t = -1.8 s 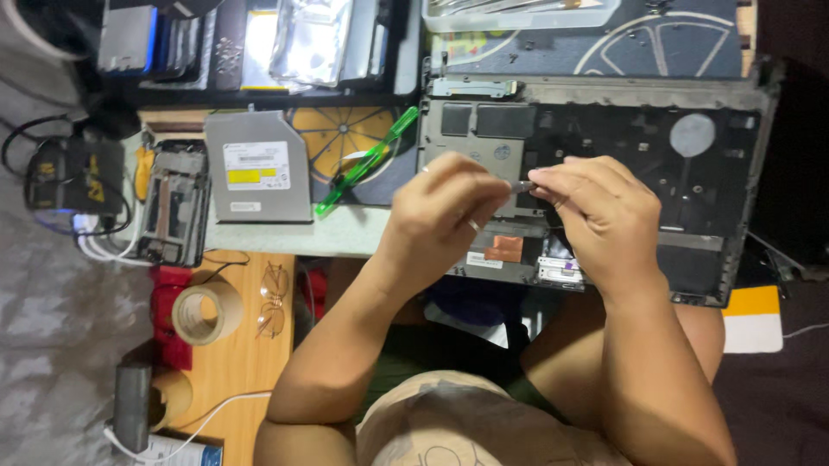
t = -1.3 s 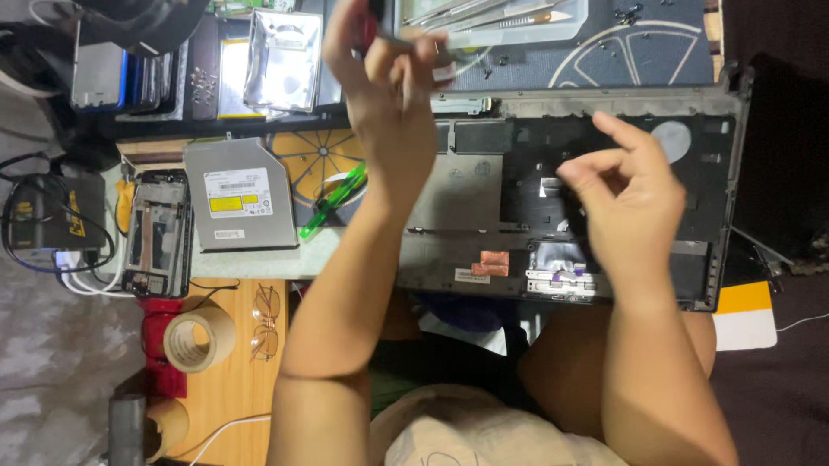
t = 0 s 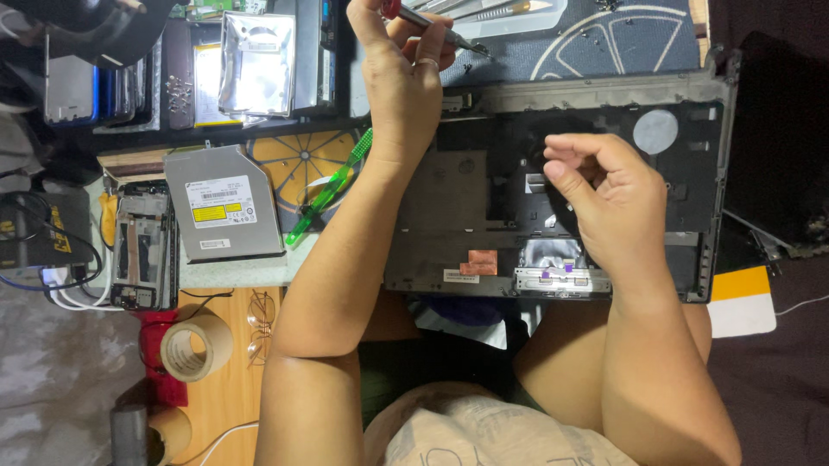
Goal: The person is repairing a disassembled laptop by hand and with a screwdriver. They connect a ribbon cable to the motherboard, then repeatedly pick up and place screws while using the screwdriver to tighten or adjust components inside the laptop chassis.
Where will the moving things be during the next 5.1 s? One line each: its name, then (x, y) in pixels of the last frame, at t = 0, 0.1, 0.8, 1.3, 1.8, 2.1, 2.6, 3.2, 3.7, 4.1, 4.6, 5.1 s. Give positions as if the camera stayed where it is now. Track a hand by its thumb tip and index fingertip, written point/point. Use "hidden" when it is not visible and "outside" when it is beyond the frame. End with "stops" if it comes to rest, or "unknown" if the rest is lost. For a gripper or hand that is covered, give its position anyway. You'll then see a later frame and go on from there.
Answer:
silver precision screwdriver with red cap: (431, 27) (434, 27) (428, 33) (357, 133) (451, 352) (449, 378) (461, 384) (469, 375) (470, 359) (473, 342) hidden hidden
tiny black screw: hidden hidden hidden hidden (519, 331) (517, 345) (528, 328) (518, 313) (507, 299) hidden hidden hidden
left hand: (438, 27)/outside (436, 30)/outside (430, 33)/outside (371, 143)/(297, 116) (453, 364)/(401, 361) (449, 384)/(396, 396) (476, 373)/(429, 398) (484, 364)/(449, 398) (484, 361)/(460, 377) (482, 352)/(467, 353) (485, 307)/(490, 283) (489, 305)/(504, 275)
right hand: (548, 165)/(552, 138) (552, 150)/(559, 122) (492, 63)/(502, 64) (679, 208)/(696, 193) (560, 325)/(557, 313) (549, 331)/(548, 321) (538, 331)/(539, 318) (530, 312)/(532, 299) (518, 318)/(518, 294) (520, 326)/(511, 279) (526, 322)/(512, 270) (540, 306)/(528, 297)

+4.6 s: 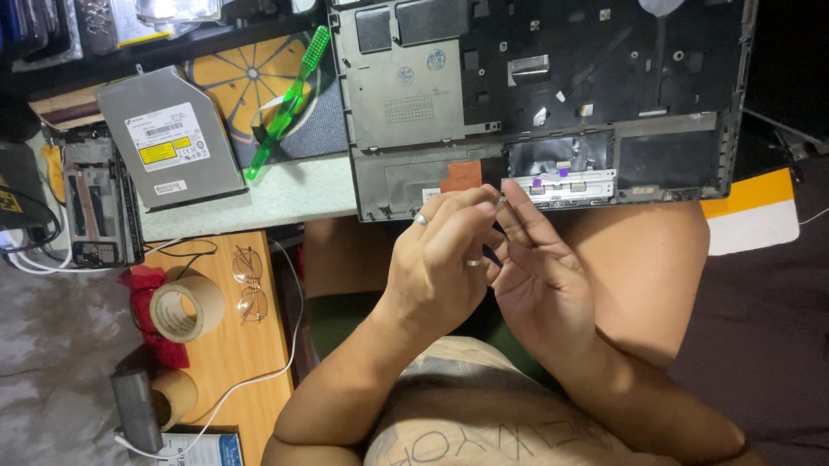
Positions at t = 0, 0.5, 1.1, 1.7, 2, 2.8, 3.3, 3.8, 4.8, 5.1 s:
silver precision screwdriver with red cap: hidden hidden (447, 184) (435, 201) (401, 200) (452, 231) (462, 234) (457, 243) (480, 219) (487, 216)
tiny black screw: hidden hidden (500, 188) (499, 198) (498, 201) (540, 207) (545, 203) (525, 213) hidden hidden
left hand: (476, 230)/(478, 200) (481, 227)/(495, 189) (453, 188)/(419, 155) (451, 208)/(397, 169) (421, 204)/(354, 172) (458, 243)/(394, 236) (467, 245)/(405, 248) (459, 250)/(396, 262) (482, 227)/(492, 215) (488, 223)/(506, 209)
right hand: (525, 243)/(507, 186) (540, 224)/(527, 216) (528, 196)/(519, 204) (526, 211)/(508, 220) (507, 217)/(514, 196) (552, 202)/(537, 202) (558, 200)/(543, 201) (537, 214)/(535, 205) (532, 217)/(510, 187) (534, 214)/(508, 181)

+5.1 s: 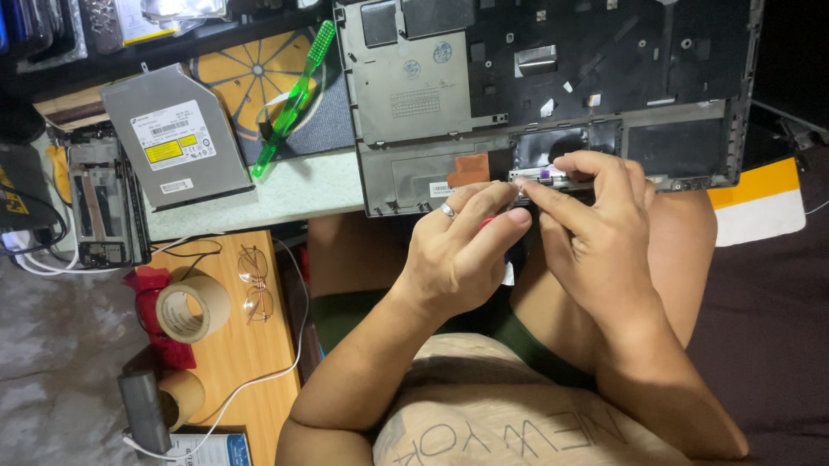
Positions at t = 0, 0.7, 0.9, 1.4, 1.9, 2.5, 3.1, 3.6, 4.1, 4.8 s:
silver precision screwdriver with red cap: (500, 214) (505, 210) (506, 208) (510, 203) (513, 198) (520, 202) (527, 207) (547, 225) (549, 219) (554, 223)
left hand: (501, 221)/(520, 206) (535, 216)/(542, 187) (526, 219)/(541, 191) (511, 200)/(525, 175) (546, 215)/(538, 181) (541, 204)/(536, 173) (563, 212)/(568, 198) (565, 237)/(593, 218) (573, 243)/(582, 224) (550, 234)/(588, 216)
right hand: (546, 212)/(520, 179) (553, 206)/(525, 195) (547, 190)/(528, 196) (543, 192)/(521, 195) (541, 189)/(523, 185) (535, 189)/(520, 187) (540, 198)/(525, 194) (535, 206)/(524, 204) (534, 203)/(525, 199) (543, 218)/(530, 206)

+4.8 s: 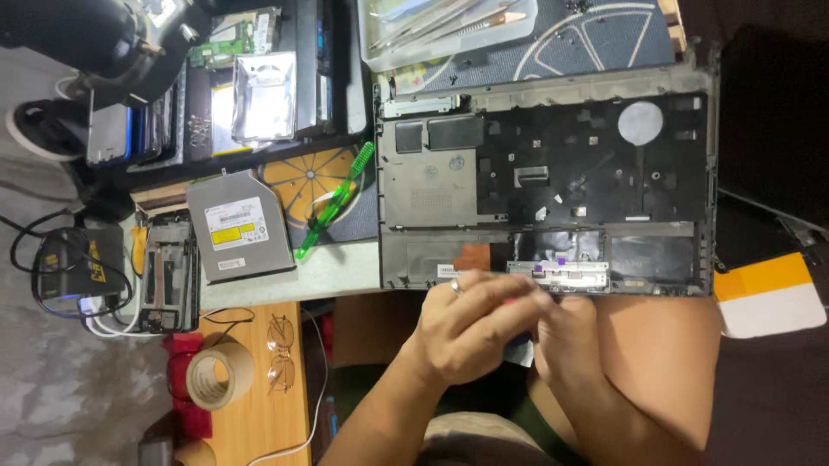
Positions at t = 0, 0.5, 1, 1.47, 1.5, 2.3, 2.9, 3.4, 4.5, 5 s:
silver precision screwdriver with red cap: (523, 297) (526, 299) (524, 305) (377, 241) (377, 241) (402, 246) (433, 333) (513, 392) (554, 390) (516, 394)
tiny black screw: hidden hidden hidden hidden hidden hidden hidden (567, 317) (580, 312) (587, 309)
left hand: (523, 306)/(546, 293) (533, 302)/(556, 295) (522, 316)/(548, 309) (380, 245)/(325, 212) (376, 242)/(322, 210) (404, 249)/(357, 213) (452, 345)/(391, 366) (529, 409)/(503, 414) (570, 417)/(554, 416) (530, 409)/(502, 419)
right hand: (536, 293)/(526, 281) (532, 281)/(524, 283) (528, 275)/(525, 281) (518, 296)/(508, 304) (511, 305)/(499, 314) (480, 49)/(487, 40) (605, 269)/(592, 277) (571, 321)/(566, 321) (585, 309)/(576, 314) (586, 332)/(577, 318)

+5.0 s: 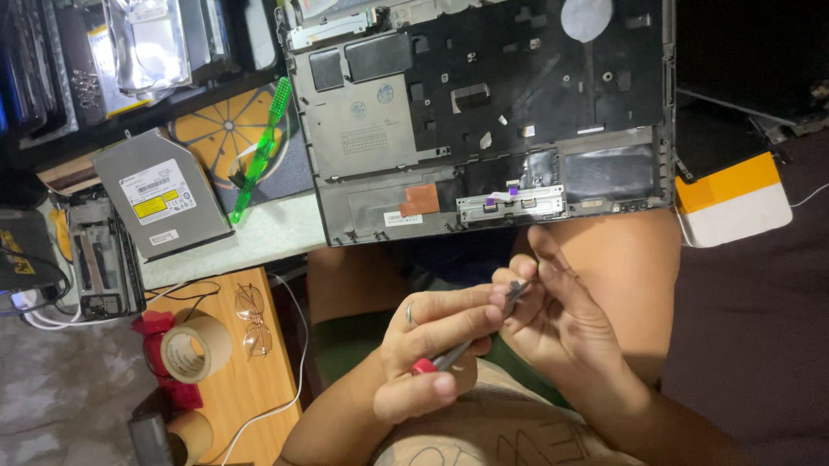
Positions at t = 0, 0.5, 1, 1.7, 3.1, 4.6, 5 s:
silver precision screwdriver with red cap: (466, 342) (432, 270) (491, 269) (487, 268) (501, 254) (557, 239) (559, 237)
tiny black screw: (555, 241) (562, 237) (570, 232) (567, 235) (564, 233) hidden hidden
left hand: (486, 354)/(446, 371) (436, 278)/(385, 284) (496, 275)/(448, 279) (494, 271)/(444, 275) (504, 266)/(458, 253) (573, 238)/(596, 223) (569, 242)/(598, 219)
right hand: (551, 266)/(542, 253) (656, 227)/(654, 221) (597, 221)/(599, 204) (589, 232)/(597, 213) (577, 237)/(585, 217) (567, 222)/(555, 192) (566, 223)/(558, 191)

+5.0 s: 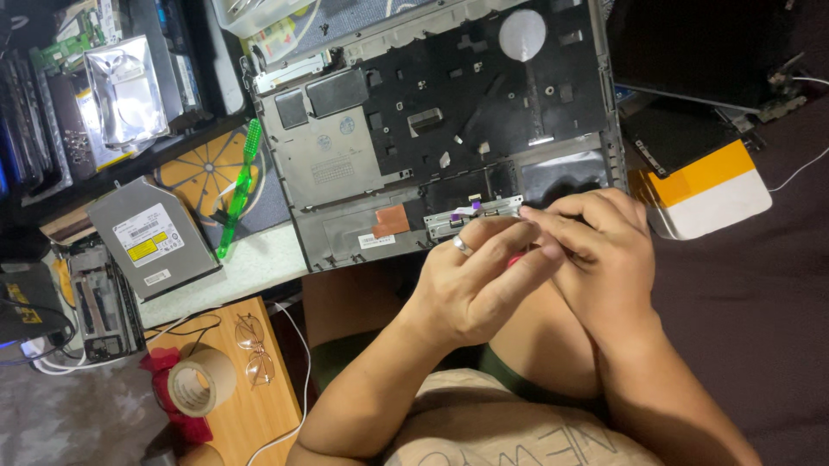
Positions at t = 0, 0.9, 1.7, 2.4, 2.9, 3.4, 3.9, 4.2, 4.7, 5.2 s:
silver precision screwdriver with red cap: (519, 255) (519, 254) hidden hidden (534, 230) (538, 244) (547, 246) (536, 245) (517, 244) (530, 247)
left hand: (532, 258)/(549, 237) (536, 255)/(556, 237) (534, 239)/(533, 225) (538, 235)/(541, 218) (548, 234)/(583, 222) (554, 249)/(586, 247) (548, 262)/(586, 258) (549, 260)/(592, 254) (541, 245)/(573, 241) (537, 252)/(582, 240)
right hand: (538, 238)/(524, 209) (538, 235)/(526, 212) (537, 229)/(532, 211) (538, 228)/(534, 211) (533, 234)/(538, 221) (548, 242)/(536, 219) (542, 240)/(545, 221) (542, 242)/(540, 225) stops

